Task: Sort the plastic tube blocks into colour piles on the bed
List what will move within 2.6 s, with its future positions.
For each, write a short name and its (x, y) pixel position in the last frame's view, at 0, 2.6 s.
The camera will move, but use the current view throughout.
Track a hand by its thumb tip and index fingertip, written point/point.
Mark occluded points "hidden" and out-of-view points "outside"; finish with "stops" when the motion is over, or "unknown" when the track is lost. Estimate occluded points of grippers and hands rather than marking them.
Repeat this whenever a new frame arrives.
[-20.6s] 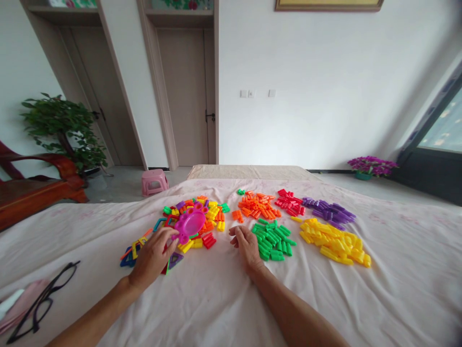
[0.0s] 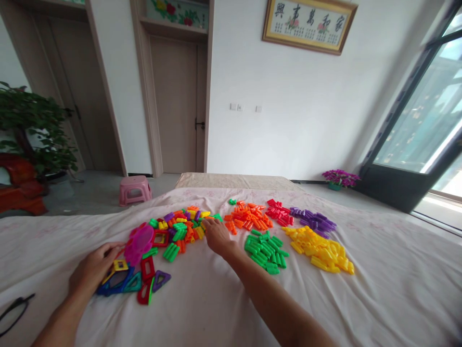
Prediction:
right hand: (209, 232)/(201, 224) (213, 245)/(211, 240)

